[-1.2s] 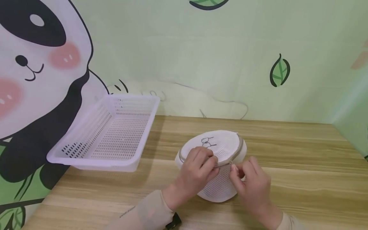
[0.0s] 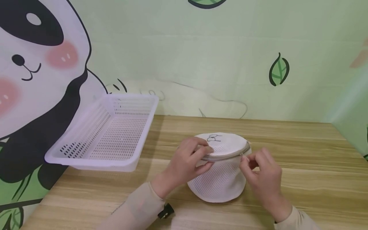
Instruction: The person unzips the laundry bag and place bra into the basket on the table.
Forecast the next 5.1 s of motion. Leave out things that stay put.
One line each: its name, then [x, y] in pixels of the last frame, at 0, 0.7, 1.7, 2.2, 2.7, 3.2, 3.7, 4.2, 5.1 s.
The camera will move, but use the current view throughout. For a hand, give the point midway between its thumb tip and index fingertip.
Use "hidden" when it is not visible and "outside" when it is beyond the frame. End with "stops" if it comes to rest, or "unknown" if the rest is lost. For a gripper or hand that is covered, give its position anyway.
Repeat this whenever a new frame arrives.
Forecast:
white mesh laundry bag: [217, 167] [214, 166] [214, 167] [212, 169] stops
left hand: [208, 152] [218, 158] [218, 159] [218, 160] [218, 160] [217, 160] [214, 159] [213, 159] [219, 162]
right hand: [240, 157] [236, 161] [227, 168] [228, 167] [226, 168] [232, 163] [237, 159] [236, 160] [230, 167]

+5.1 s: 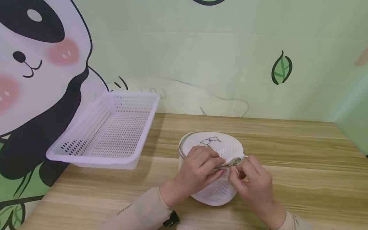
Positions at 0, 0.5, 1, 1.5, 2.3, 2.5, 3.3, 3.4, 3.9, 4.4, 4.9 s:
left hand: [220, 160] [218, 160] [218, 159] [219, 160] [202, 151] [194, 147] [182, 145] stops
right hand: [231, 166] [232, 164] [234, 162] [237, 158] [242, 146] [241, 143] [238, 147] [237, 148] [224, 148] [206, 152] [203, 158]

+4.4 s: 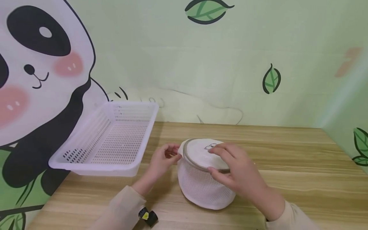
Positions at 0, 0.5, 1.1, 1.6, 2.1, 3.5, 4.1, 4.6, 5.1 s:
white mesh laundry bag: [209, 173] [210, 174] [211, 173] [211, 175] [209, 175] [216, 172] stops
left hand: [179, 149] [178, 151] [179, 152] [179, 152] [179, 152] [181, 156] [182, 160] stops
right hand: [204, 156] [201, 162] [202, 164] [207, 161] [212, 156] [286, 145] [282, 152] [275, 158] [272, 162]

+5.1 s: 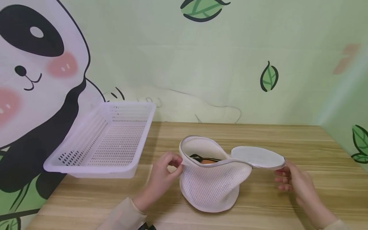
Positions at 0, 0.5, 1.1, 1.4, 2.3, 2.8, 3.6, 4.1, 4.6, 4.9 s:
left hand: [180, 160] [180, 160] [181, 160] [182, 162] [187, 168] [188, 170] [187, 166] [185, 156] [197, 148] [203, 144]
right hand: [271, 160] [263, 166] [238, 168] [235, 165] [237, 160] [242, 161] stops

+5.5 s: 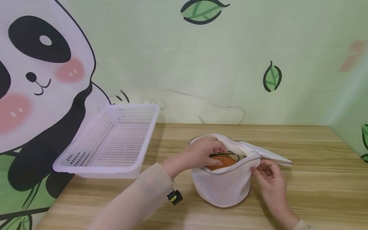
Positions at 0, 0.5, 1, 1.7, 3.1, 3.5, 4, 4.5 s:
orange bra with black straps: [221, 162] [221, 162] [222, 164] [221, 165] [228, 172] stops
left hand: [219, 155] [218, 157] [217, 164] [215, 164] [216, 169] stops
right hand: [246, 162] [246, 162] [246, 163] [246, 166] [247, 176] stops

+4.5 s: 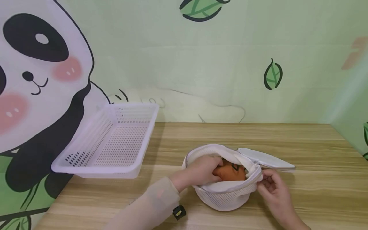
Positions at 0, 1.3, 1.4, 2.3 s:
orange bra with black straps: [228, 172] [229, 166] [228, 164] [225, 145]
left hand: [217, 169] [216, 160] [215, 158] [209, 138]

